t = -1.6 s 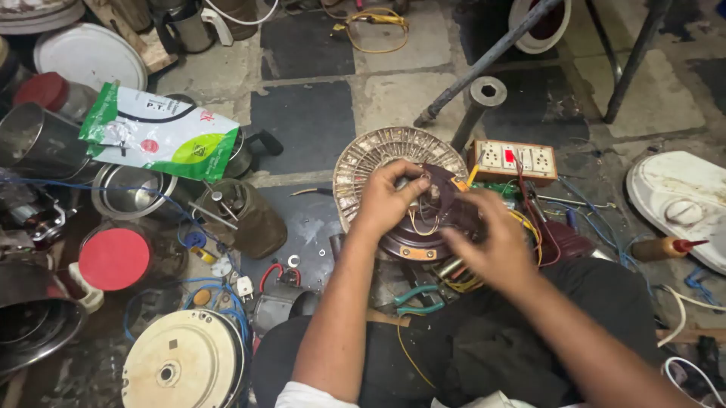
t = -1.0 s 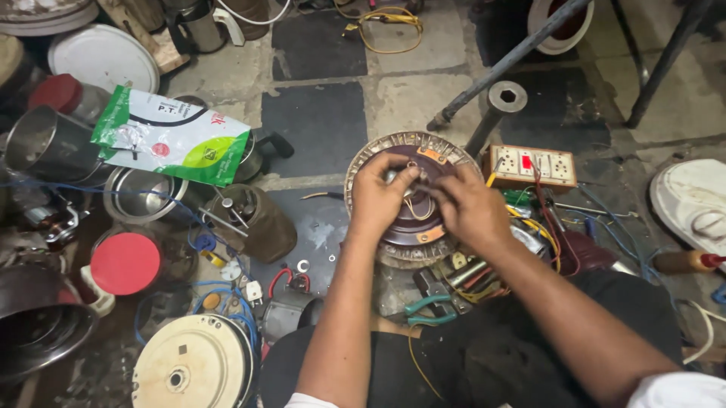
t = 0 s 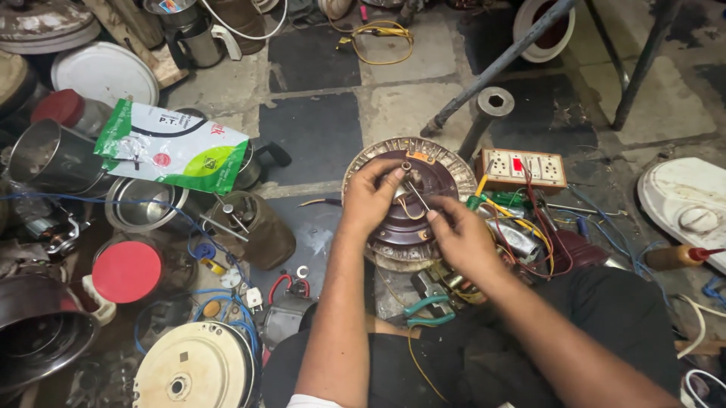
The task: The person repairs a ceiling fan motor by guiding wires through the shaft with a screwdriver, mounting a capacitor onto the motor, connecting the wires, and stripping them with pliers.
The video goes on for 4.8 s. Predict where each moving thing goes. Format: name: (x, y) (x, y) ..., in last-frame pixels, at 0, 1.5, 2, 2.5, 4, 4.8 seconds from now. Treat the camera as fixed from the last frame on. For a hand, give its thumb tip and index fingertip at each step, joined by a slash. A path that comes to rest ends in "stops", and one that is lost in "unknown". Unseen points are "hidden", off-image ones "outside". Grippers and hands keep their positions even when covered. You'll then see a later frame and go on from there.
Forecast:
green-handled screwdriver: (424, 204) (431, 189) (431, 191) (439, 201) (432, 204) (428, 191)
right hand: (429, 213)/(427, 199) (452, 204)/(435, 187) (458, 215)/(437, 190) (436, 213)/(427, 193) (466, 215)/(435, 201) (412, 203)/(418, 205)

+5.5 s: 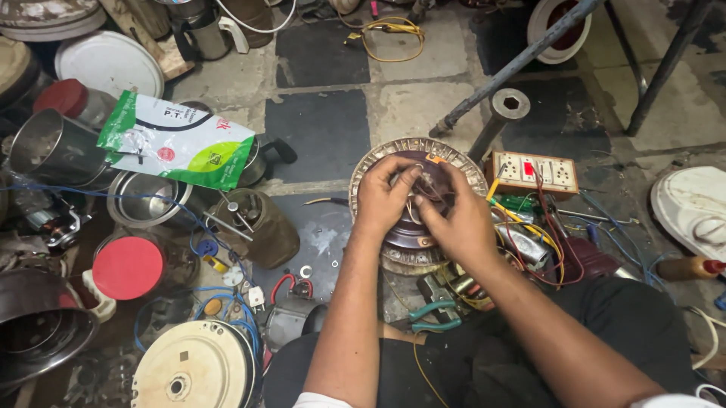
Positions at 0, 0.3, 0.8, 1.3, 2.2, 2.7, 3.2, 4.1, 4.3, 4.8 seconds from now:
green-handled screwdriver: (440, 195) (445, 195) (453, 200) (463, 202) (517, 201) (436, 292) (364, 306) (393, 316) (486, 272) (512, 220)
left hand: (418, 170)/(414, 167) (417, 170)/(416, 166) (415, 170)/(414, 167) (424, 178)/(410, 170) (388, 162)/(368, 144) (97, 202)/(95, 187) (219, 176)/(227, 180) (360, 168)/(348, 164) (420, 178)/(397, 166) (379, 152)/(381, 158)
right hand: (420, 203)/(443, 165) (424, 200)/(427, 190) (453, 201)/(451, 196) (462, 196)/(467, 206) (502, 194)/(498, 200) (424, 297)/(425, 296) (366, 306)/(351, 294) (387, 322)/(385, 308) (464, 274)/(465, 267) (499, 220)/(500, 213)

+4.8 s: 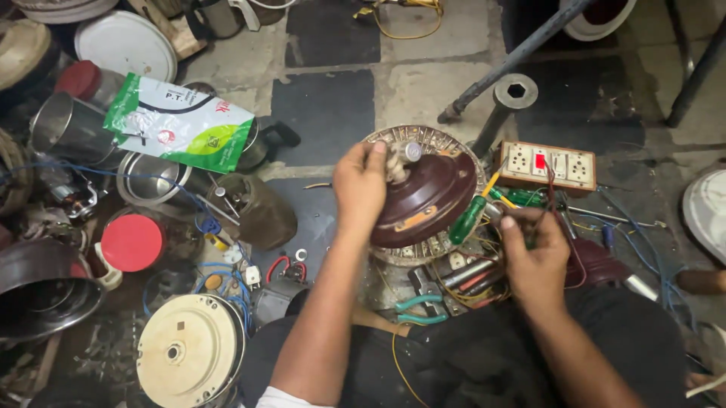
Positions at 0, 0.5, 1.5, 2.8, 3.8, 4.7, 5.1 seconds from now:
maroon ceiling fan motor: (422, 195) (416, 192) (422, 199) (420, 199) (420, 195) (420, 200) (418, 212)
green-handled screwdriver: (522, 224) (449, 140) (439, 139) (447, 140) (416, 144) (412, 159) (430, 181)
left hand: (382, 145)/(385, 151) (386, 136)/(392, 142) (395, 141)/(395, 139) (388, 142)/(392, 145) (384, 140)/(389, 142) (388, 142)/(391, 141) (402, 160)/(400, 148)
right hand: (507, 223)/(510, 215) (422, 162)/(429, 129) (413, 165)/(425, 144) (420, 155)/(433, 134) (402, 171)/(403, 156) (401, 173)/(407, 154) (416, 183)/(424, 170)

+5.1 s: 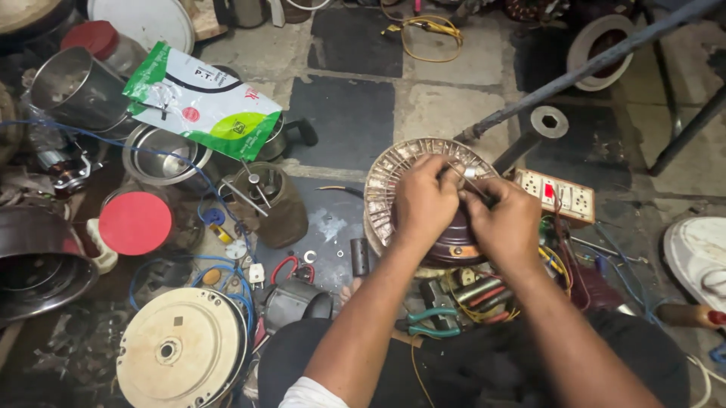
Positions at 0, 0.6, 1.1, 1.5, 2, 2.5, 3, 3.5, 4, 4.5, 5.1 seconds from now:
maroon ceiling fan motor: (451, 222) (472, 225) (476, 227) (486, 221) (484, 224) (464, 192) (455, 193) (473, 210) (471, 219) stops
green-handled screwdriver: (481, 193) (496, 217) (502, 220) (545, 235) (533, 224) (556, 177) (545, 169) (569, 192) (512, 147) (492, 157) (495, 152)
left hand: (458, 170)/(456, 158) (481, 213)/(479, 185) (474, 213)/(477, 184) (480, 207)/(486, 177) (475, 200)/(475, 172) (452, 154)/(448, 130) (434, 143)/(436, 136) (446, 155)/(454, 158) (453, 160)/(458, 159) stops
right hand: (467, 193)/(475, 182) (486, 214)/(489, 206) (488, 214)/(492, 207) (535, 224)/(538, 224) (526, 221)/(537, 217) (544, 171)/(548, 175) (535, 161)/(541, 168) (546, 184)/(555, 195) (489, 164)/(493, 150) (478, 177)/(479, 158) (477, 173)/(483, 162)

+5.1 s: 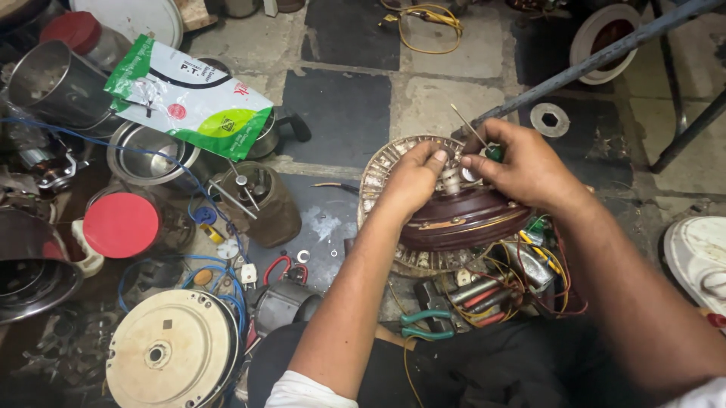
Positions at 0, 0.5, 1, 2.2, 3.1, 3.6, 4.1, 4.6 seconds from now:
maroon ceiling fan motor: (461, 211) (463, 212) (464, 208) (473, 206) (446, 193) (449, 192) (454, 187) (466, 215)
green-handled screwdriver: (483, 143) (491, 141) (469, 156) (479, 153) (478, 182) (476, 191) (533, 203) (521, 167)
left hand: (444, 152)/(450, 153) (446, 154)/(447, 153) (449, 150)/(453, 152) (456, 147)/(455, 147) (461, 161)/(454, 152) (467, 166)/(461, 153) (464, 160)/(455, 153) (449, 151)/(450, 161)
right hand: (465, 164)/(471, 153) (467, 165)/(473, 148) (465, 181)/(462, 157) (476, 178)/(475, 160) (460, 184)/(467, 175) (457, 183)/(466, 183) (516, 200)/(516, 187) (491, 179)/(497, 153)

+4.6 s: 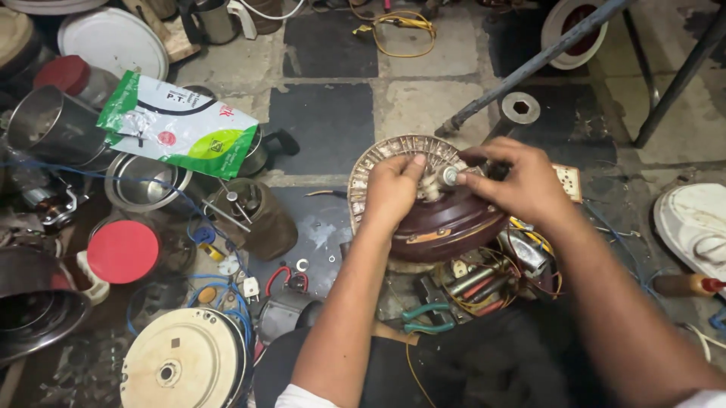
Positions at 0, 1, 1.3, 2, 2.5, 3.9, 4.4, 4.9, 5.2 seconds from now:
green-handled screwdriver: (490, 165) (463, 154) (465, 151) (482, 133) (452, 160) stops
right hand: (462, 181)/(466, 154) (443, 185)/(448, 162) (442, 183)/(451, 162) (458, 156)/(453, 141) (443, 189)/(436, 175) (443, 183)/(449, 163) (444, 182)/(450, 165) (446, 180)/(453, 170) (447, 184)/(454, 164)

